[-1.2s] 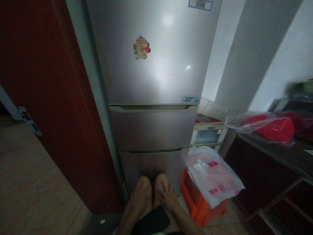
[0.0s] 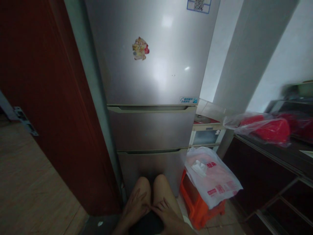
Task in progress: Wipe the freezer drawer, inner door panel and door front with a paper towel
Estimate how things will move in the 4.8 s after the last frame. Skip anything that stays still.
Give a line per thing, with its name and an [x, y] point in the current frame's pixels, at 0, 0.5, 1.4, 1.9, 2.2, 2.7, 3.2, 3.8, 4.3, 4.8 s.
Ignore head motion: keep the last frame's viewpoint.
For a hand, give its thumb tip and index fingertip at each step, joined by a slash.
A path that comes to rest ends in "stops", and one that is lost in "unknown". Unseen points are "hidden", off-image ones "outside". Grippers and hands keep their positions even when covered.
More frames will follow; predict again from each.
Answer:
black smartphone: [147, 224] [151, 216] stops
left hand: [148, 207]/[150, 205] [148, 218]/[149, 204] [148, 212]/[150, 206] [147, 218]/[149, 206] [148, 205]/[150, 206] [145, 223]/[147, 205] [147, 213]/[149, 208] [147, 212]/[149, 207] [146, 218]/[149, 208] [146, 220]/[150, 208]
right hand: outside/[150, 209] [159, 232]/[156, 200] stops

